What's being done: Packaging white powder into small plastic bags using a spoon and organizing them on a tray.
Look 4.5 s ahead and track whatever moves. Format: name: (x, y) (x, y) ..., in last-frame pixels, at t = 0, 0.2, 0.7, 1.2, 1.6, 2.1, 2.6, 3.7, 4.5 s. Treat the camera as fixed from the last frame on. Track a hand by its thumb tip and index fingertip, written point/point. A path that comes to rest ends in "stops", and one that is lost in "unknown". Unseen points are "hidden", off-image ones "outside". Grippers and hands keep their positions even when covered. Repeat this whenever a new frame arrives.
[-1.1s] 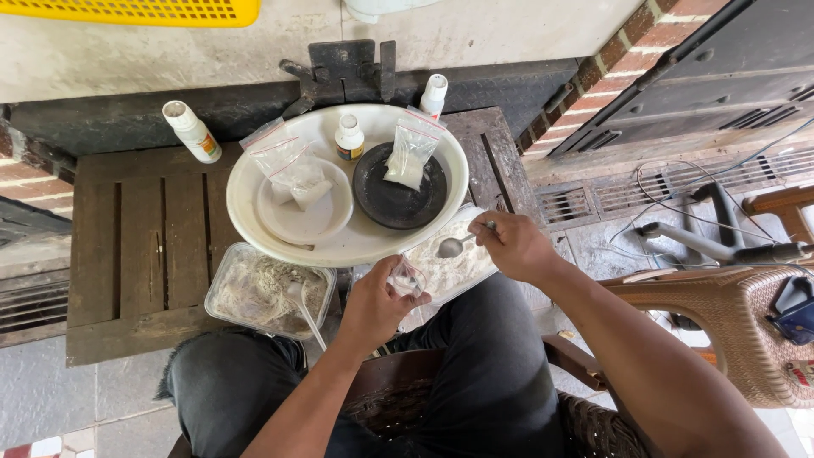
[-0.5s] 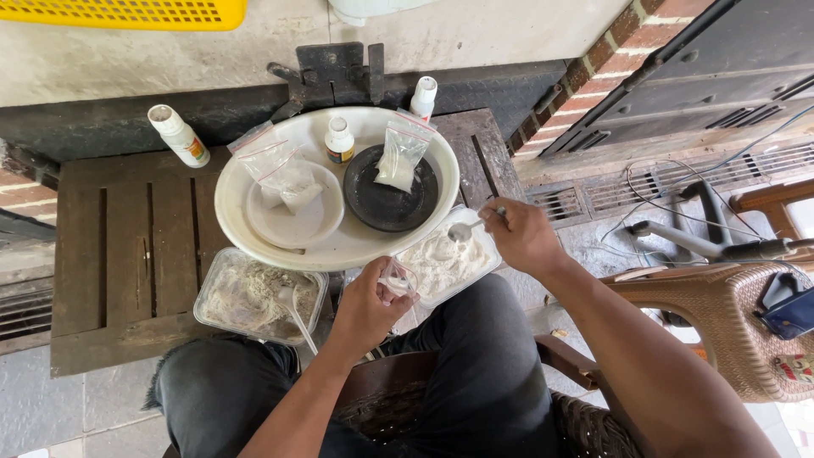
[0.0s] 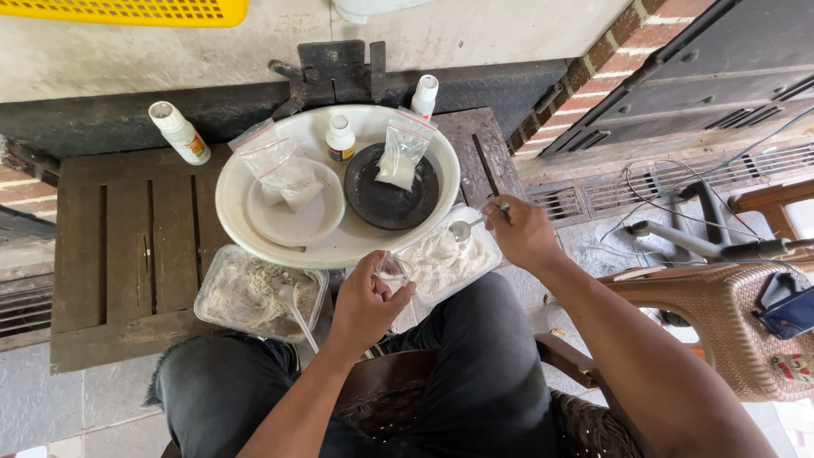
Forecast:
metal spoon: (469, 225) (469, 228) (477, 226) (440, 252) (416, 267) (454, 236) (452, 241) (478, 225) (480, 228)
right hand: (489, 212)/(486, 223) (490, 214)/(485, 226) (512, 197)/(499, 211) (484, 216)/(469, 236) (443, 265)/(438, 274) (474, 221)/(469, 230) (471, 230)/(466, 234) (492, 212)/(489, 221) (504, 204)/(497, 217)

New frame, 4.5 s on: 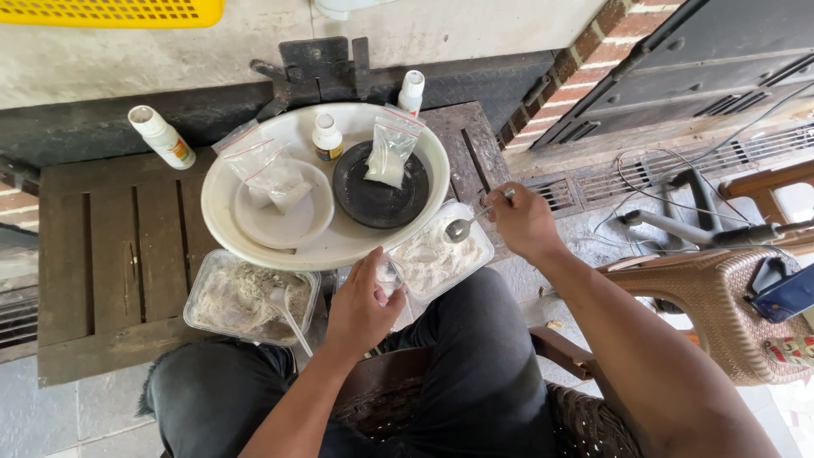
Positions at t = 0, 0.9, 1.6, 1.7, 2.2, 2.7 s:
metal spoon: (471, 221) (459, 227) (469, 221) (469, 222) (475, 217) (444, 244)
right hand: (494, 196)/(488, 210) (478, 206)/(471, 219) (496, 195)/(487, 207) (492, 199)/(483, 211) (504, 192)/(493, 205) (489, 206)/(475, 221)

